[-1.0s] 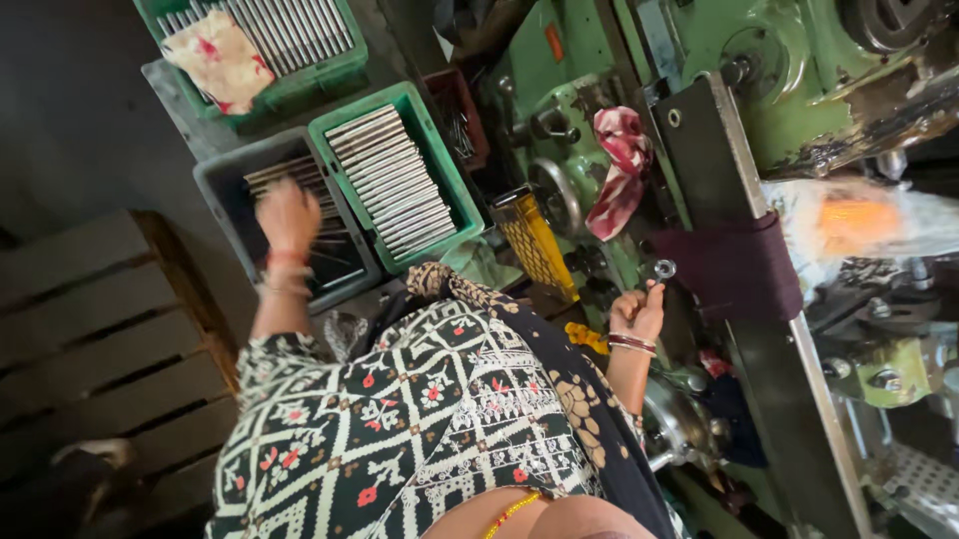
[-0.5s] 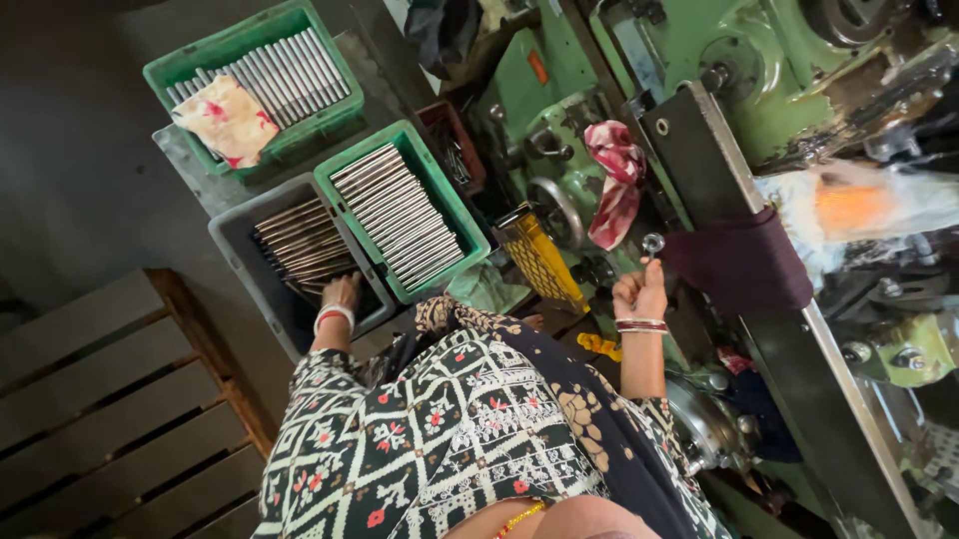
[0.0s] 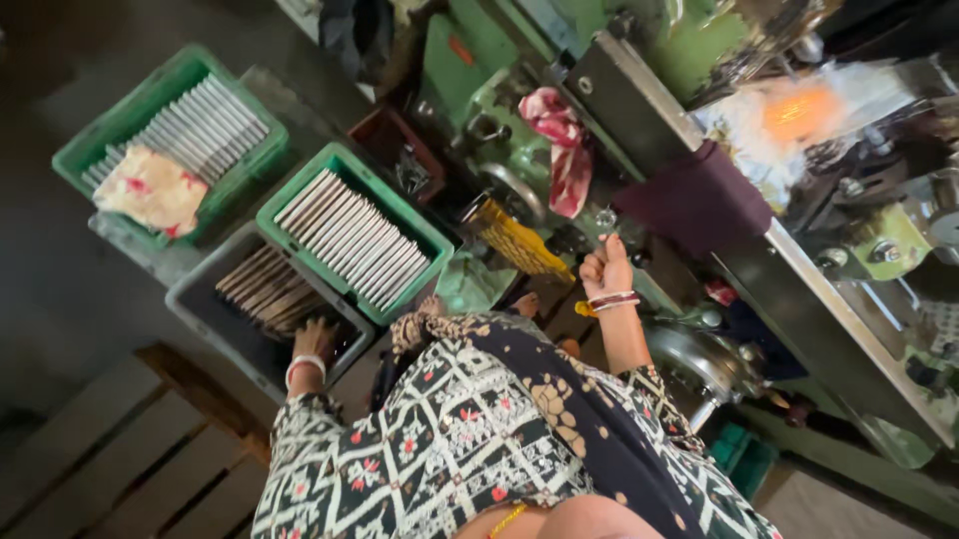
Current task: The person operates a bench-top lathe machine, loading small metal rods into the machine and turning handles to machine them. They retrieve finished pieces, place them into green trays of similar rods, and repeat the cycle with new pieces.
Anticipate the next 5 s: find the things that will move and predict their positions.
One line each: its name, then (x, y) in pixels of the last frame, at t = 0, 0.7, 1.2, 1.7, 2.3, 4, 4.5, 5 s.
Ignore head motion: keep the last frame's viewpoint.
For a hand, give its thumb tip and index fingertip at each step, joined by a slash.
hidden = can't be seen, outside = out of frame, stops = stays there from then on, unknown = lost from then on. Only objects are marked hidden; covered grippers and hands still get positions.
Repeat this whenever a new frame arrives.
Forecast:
small metal ring clamp: (605, 222) (581, 214) (597, 239) (612, 227) (627, 233) hidden hidden hidden
thin steel rod: hidden (203, 316) (390, 176) (594, 235) (611, 234) hidden hidden hidden
steel lever with black knob: hidden outside hidden hidden hidden (948, 252) (948, 254) (938, 250)
left hand: (337, 330)/(346, 313) (228, 273)/(214, 273) (367, 160)/(363, 138) (586, 242)/(601, 210) (623, 235)/(623, 220) unknown
right hand: (616, 227)/(605, 234) (593, 224)/(584, 231) (614, 249)/(603, 254) (622, 246)/(610, 251) (639, 243)/(631, 245) (943, 300)/(950, 286) (948, 292)/(940, 292) (922, 292)/(918, 293)

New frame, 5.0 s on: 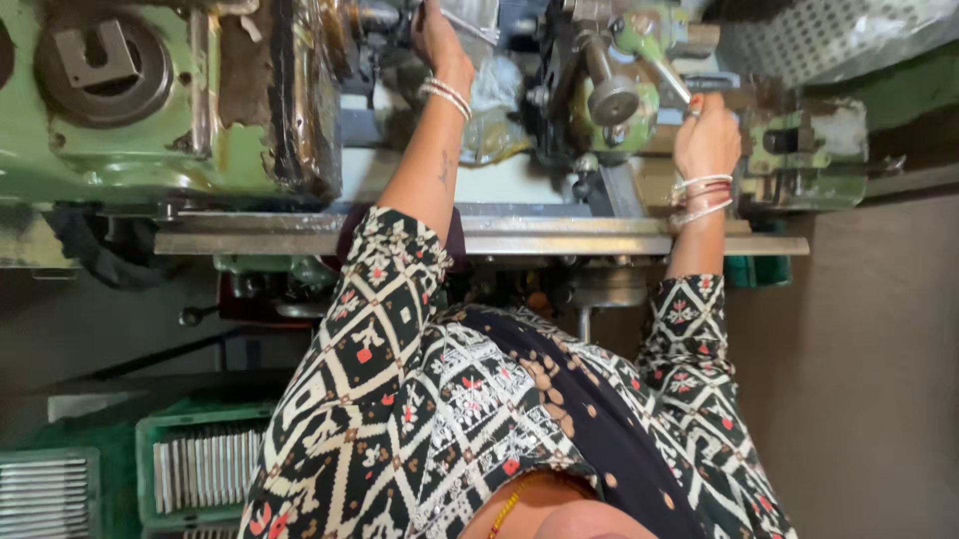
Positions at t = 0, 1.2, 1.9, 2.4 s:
shiny steel rod: (469, 27) (465, 49) (476, 40) (247, 312)
steel lever with black knob: (667, 73) (692, 68) stops
left hand: outside outside (487, 53)/(461, 33) (246, 309)/(238, 312)
right hand: (700, 101)/(701, 99) (758, 90)/(758, 65) (740, 253)/(738, 245) (470, 317)/(465, 306)

